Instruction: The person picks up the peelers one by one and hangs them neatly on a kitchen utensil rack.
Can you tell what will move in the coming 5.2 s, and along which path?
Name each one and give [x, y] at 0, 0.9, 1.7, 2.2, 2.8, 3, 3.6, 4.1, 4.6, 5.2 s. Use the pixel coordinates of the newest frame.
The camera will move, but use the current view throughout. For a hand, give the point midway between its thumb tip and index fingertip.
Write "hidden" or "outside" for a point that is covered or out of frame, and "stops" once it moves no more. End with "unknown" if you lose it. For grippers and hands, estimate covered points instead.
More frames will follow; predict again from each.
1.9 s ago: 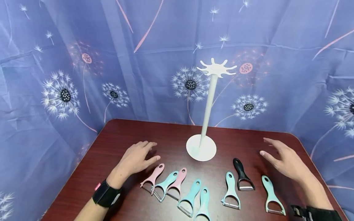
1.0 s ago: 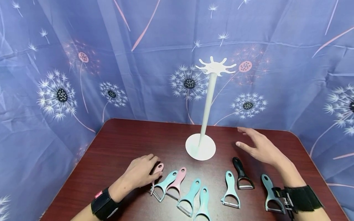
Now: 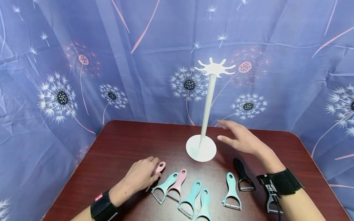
pink peeler: [155, 173] [164, 167] [169, 155] [173, 149] [177, 138] [176, 136] [178, 131] [180, 125] [182, 117] [187, 107]
left hand: [160, 169] [170, 162] [176, 150] [179, 143] [184, 132] [184, 130] [184, 124] [186, 118] [188, 110] [194, 100]
right hand: [220, 130] [209, 126] [203, 124] [200, 125] [201, 127] stops

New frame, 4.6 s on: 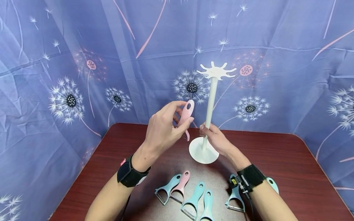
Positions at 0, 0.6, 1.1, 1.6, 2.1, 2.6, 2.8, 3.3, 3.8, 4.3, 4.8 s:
pink peeler: [185, 118] [189, 108] [194, 100] [198, 95] [201, 93] [204, 93] stops
left hand: [191, 111] [196, 101] [201, 93] [205, 88] [208, 85] [211, 85] [211, 86] [210, 91] [205, 100] [199, 117] [193, 132]

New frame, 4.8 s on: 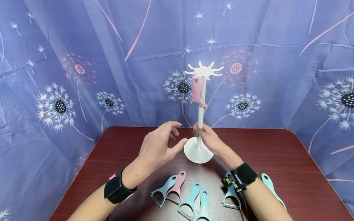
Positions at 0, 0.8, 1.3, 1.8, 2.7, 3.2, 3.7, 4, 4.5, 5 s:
left hand: [185, 133] [175, 152] [173, 165] [171, 173] [172, 180] stops

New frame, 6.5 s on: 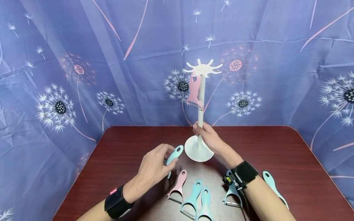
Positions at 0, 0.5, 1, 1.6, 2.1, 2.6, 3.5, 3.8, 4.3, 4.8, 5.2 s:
light blue peeler: [171, 160] [171, 147] [172, 141] [173, 133] [174, 126] [174, 118] [176, 103] [177, 100] [179, 96] [178, 91] [180, 86]
left hand: [177, 155] [176, 143] [177, 137] [177, 129] [177, 122] [177, 114] [178, 99] [179, 95] [180, 92] [179, 87] [181, 82]

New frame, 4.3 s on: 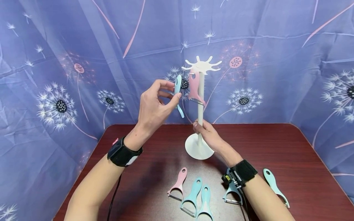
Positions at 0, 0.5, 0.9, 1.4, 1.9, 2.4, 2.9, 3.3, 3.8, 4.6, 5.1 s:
light blue peeler: [178, 95] [177, 89] [178, 84] [182, 81] [187, 82] stops
left hand: [179, 90] [177, 85] [179, 80] [183, 78] [187, 78] [187, 81] [186, 86] [179, 97] [177, 121] [185, 150] [186, 160]

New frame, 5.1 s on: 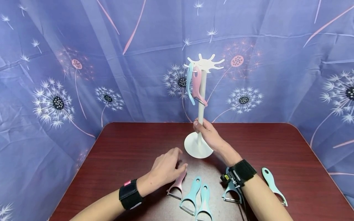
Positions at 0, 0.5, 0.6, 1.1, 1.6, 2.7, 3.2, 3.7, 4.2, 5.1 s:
pink peeler: [179, 182] [180, 177] [180, 177] [180, 179] [181, 179] [179, 166] [176, 153] [175, 143] [174, 135] [175, 121]
left hand: [186, 159] [187, 170] [186, 171] [184, 172] [184, 173] [185, 160] [181, 147] [179, 137] [179, 130] [179, 114]

